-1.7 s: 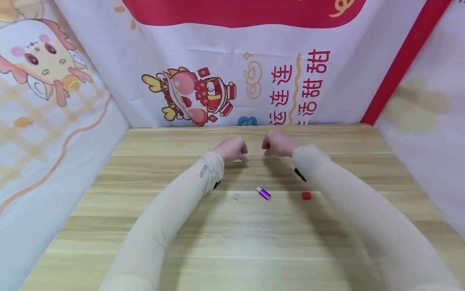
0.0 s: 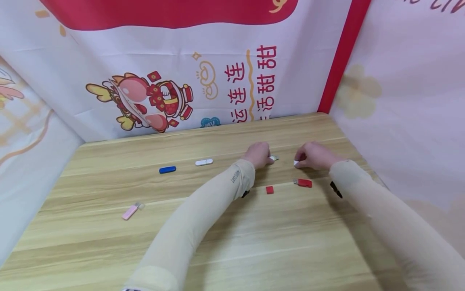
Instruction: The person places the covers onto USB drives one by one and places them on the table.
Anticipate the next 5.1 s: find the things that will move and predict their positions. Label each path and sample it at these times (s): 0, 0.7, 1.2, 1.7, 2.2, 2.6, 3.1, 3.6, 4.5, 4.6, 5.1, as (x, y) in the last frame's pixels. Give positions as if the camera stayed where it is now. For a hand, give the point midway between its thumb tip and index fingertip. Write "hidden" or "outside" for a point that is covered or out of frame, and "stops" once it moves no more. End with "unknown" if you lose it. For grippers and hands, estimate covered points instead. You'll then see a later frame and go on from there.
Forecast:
white USB drive with green band: (272, 158) (261, 160) (236, 167) (215, 187) (201, 204) (199, 212) (199, 219) stops
white USB cap: (296, 163) (288, 161) (267, 167) (244, 186) (228, 200) (223, 208) (219, 214) (217, 216) stops
left hand: (268, 160) (254, 162) (231, 171) (211, 191) (198, 206) (195, 216) (193, 221) stops
right hand: (291, 165) (283, 165) (262, 173) (240, 191) (223, 205) (218, 213) (214, 218) (211, 221) stops

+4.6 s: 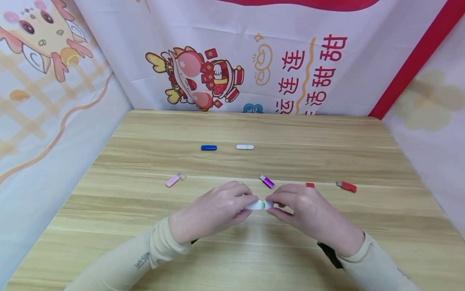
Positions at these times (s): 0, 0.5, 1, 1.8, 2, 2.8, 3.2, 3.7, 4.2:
white USB drive with green band: (255, 205) (256, 204) (259, 202) (261, 198) (261, 198) (266, 197) (266, 197) (264, 192) (264, 193)
white USB cap: (269, 205) (269, 204) (270, 202) (272, 199) (273, 198) (276, 198) (277, 198) (276, 193) (276, 193)
left hand: (251, 207) (251, 205) (254, 202) (254, 200) (256, 199) (260, 199) stops
right hand: (263, 209) (263, 208) (266, 205) (267, 201) (268, 200) (271, 200) (271, 201) (269, 195) (269, 196)

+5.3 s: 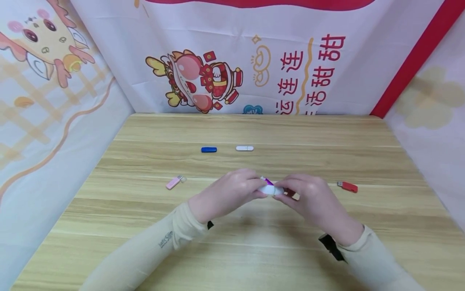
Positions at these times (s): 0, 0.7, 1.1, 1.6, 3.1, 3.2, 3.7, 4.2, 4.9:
white USB drive with green band: (268, 190) (288, 162) (286, 151) (291, 148) stops
white USB cap: (279, 191) (295, 163) (293, 152) (297, 148) (298, 151) stops
left hand: (263, 192) (282, 165) (282, 155) (286, 151) (287, 151) (284, 150) (243, 141) (192, 161) (171, 180)
right hand: (271, 193) (289, 165) (288, 154) (292, 149) (295, 153) (294, 152) (280, 147) (246, 155) (206, 170)

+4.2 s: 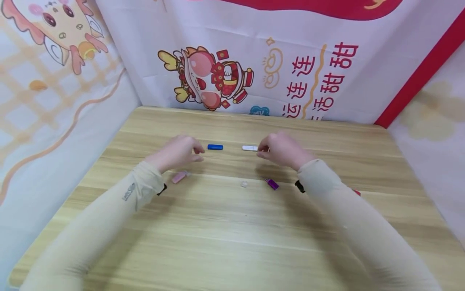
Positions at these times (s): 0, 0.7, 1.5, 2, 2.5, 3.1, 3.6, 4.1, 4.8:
pink USB drive: (179, 177) (181, 175) (182, 177) (183, 177) (183, 180) (216, 170) (243, 174) (256, 180) (265, 188)
clear USB cap: (189, 174) (189, 174) (191, 175) (192, 175) (216, 171) (250, 164) (271, 173) (277, 182) (279, 189)
left hand: (201, 157) (179, 175) (180, 178) (180, 179) (180, 182) (215, 174) (242, 177) (256, 183) (264, 189)
right hand: (255, 155) (214, 167) (186, 177) (188, 176) (207, 172) (245, 166) (267, 174) (274, 183) (276, 190)

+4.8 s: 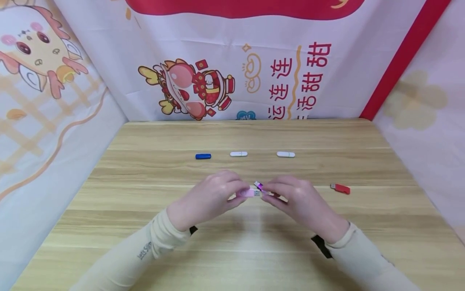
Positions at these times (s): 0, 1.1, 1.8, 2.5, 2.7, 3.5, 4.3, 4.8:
pink USB drive: (247, 193) (248, 194) (251, 195) (248, 198) (247, 198) (239, 197) (216, 182) (205, 170)
clear USB cap: (262, 192) (260, 194) (261, 195) (257, 199) (256, 198) (247, 196) (224, 182) (212, 169)
left hand: (245, 194) (247, 196) (247, 196) (244, 198) (241, 199) (233, 196) (217, 184) (206, 174)
right hand: (257, 194) (255, 197) (254, 199) (252, 201) (249, 200) (239, 200) (219, 187) (206, 172)

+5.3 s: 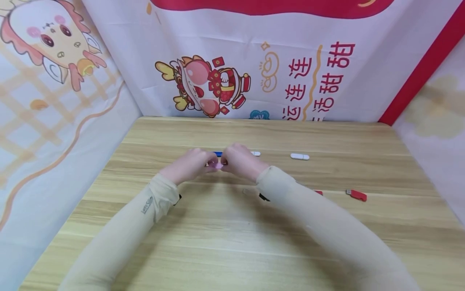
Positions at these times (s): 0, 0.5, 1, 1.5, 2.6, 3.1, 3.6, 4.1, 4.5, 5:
left hand: (214, 168) (210, 169) (209, 171) (209, 170) (246, 188) (250, 190) (248, 192) (246, 193) (247, 191) (252, 191)
right hand: (217, 168) (211, 169) (211, 170) (212, 170) (263, 177) (274, 185) (272, 188) (272, 191) stops

